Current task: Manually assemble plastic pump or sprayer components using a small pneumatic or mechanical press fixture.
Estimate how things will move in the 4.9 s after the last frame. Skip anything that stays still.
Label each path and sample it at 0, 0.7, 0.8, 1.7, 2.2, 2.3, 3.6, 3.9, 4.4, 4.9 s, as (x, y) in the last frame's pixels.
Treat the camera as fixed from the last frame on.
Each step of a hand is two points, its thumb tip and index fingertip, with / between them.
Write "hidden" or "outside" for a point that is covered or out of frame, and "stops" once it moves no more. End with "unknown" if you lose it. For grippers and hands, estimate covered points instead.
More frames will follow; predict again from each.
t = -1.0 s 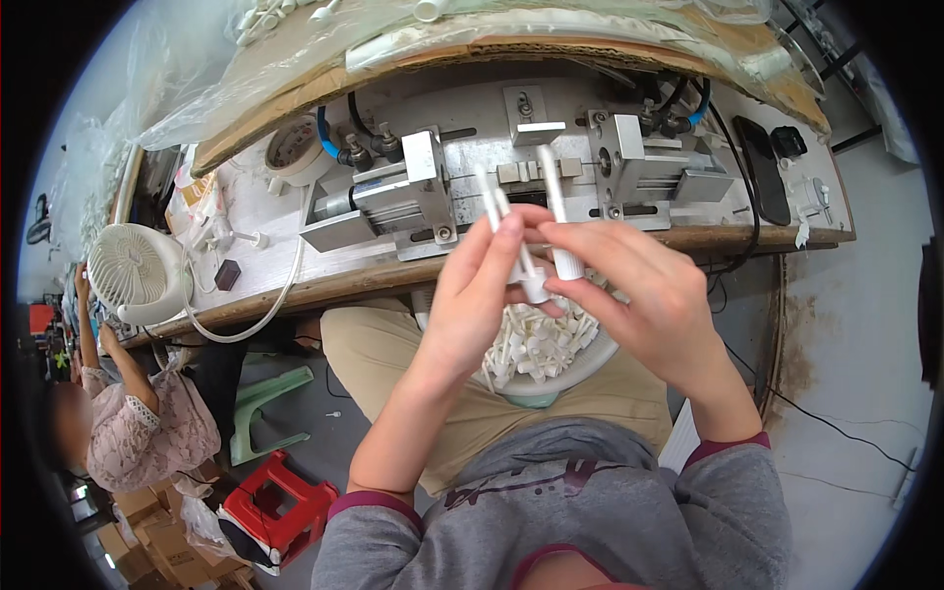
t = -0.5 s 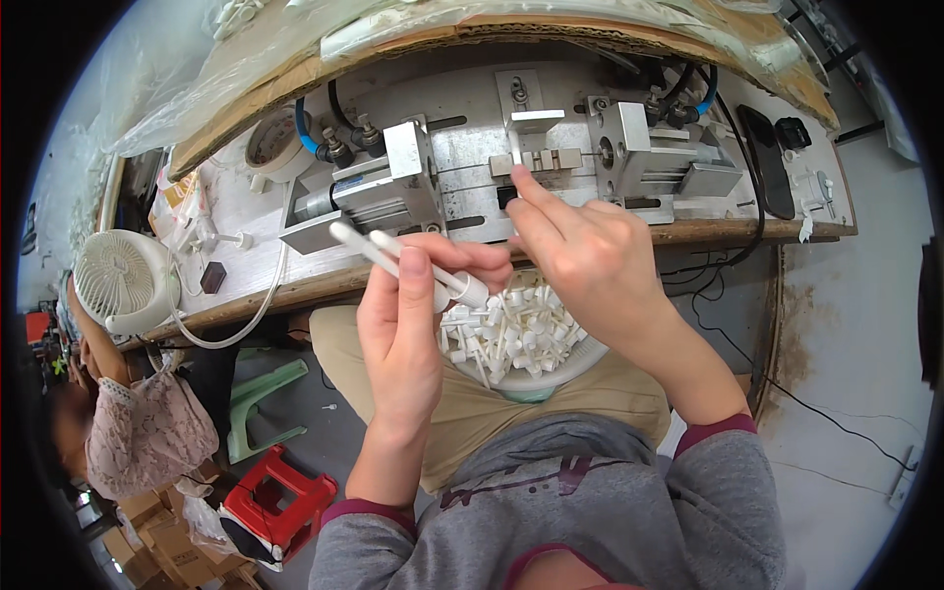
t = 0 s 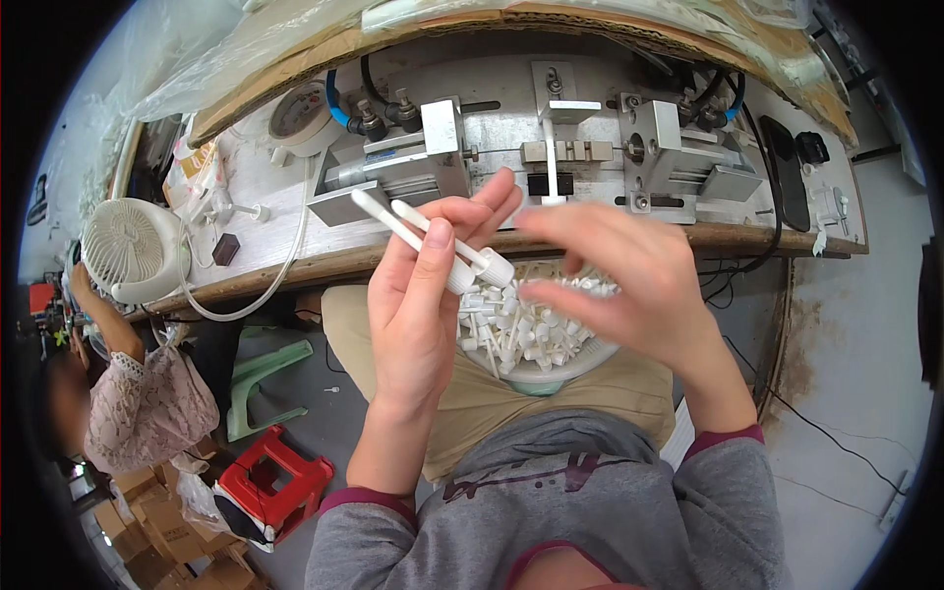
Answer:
white plastic pump stem: (462, 248) (549, 157) (546, 141) hidden hidden hidden hidden hidden hidden hidden
white plastic pump stem: (409, 237) (426, 240) (447, 239) (554, 152) (546, 150) (552, 181) hidden hidden hidden hidden
white plastic pump stem: hidden hidden hidden hidden (594, 84) (610, 130) (556, 170) hidden hidden hidden
white plastic pump stem: hidden hidden hidden hidden hidden hidden (624, 217) (547, 166) (545, 147) (536, 264)
white plastic pump stem: hidden hidden hidden hidden hidden hidden (648, 211) (691, 211) (704, 192) (547, 153)
left hand: (434, 221)/(483, 200) (482, 252)/(477, 180) (503, 280)/(472, 173) (558, 235)/(559, 203) (560, 229)/(558, 190) (565, 233)/(562, 191) (625, 299)/(633, 253) (559, 247)/(564, 213) (563, 231)/(562, 189) outside
right hand: (538, 293)/(531, 231) (576, 249)/(572, 215) (576, 238)/(572, 212) outside (629, 85)/(584, 54) (638, 140)/(597, 103) (642, 229)/(627, 172) (706, 226)/(668, 244) (692, 232)/(713, 193) (557, 215)/(548, 188)

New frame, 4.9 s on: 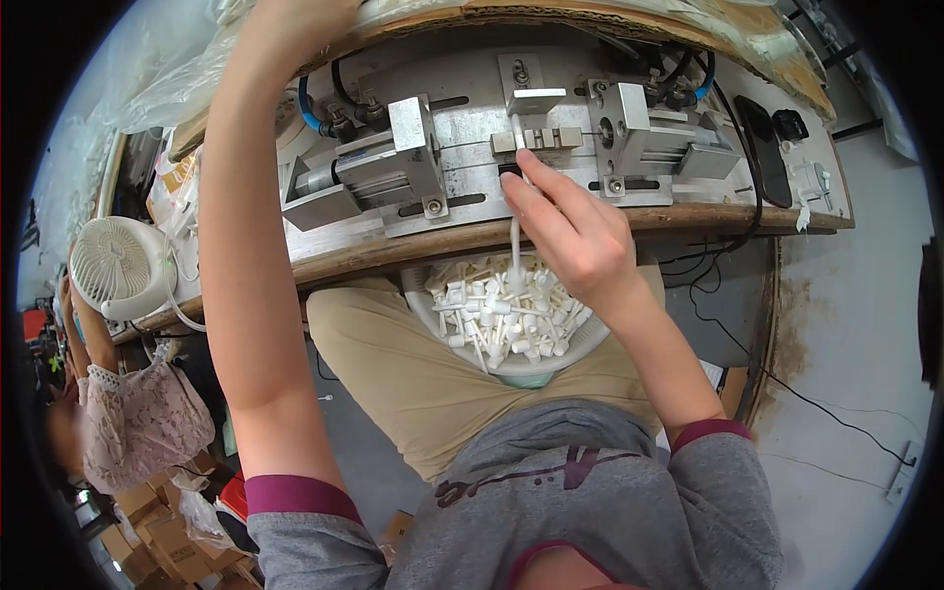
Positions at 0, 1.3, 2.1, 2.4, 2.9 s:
white plastic pump stem: hidden hidden hidden (581, 126) (526, 135)
left hand: outside (470, 163)/(483, 129) (526, 210)/(534, 181) (514, 211)/(524, 187) (526, 360)/(536, 339)

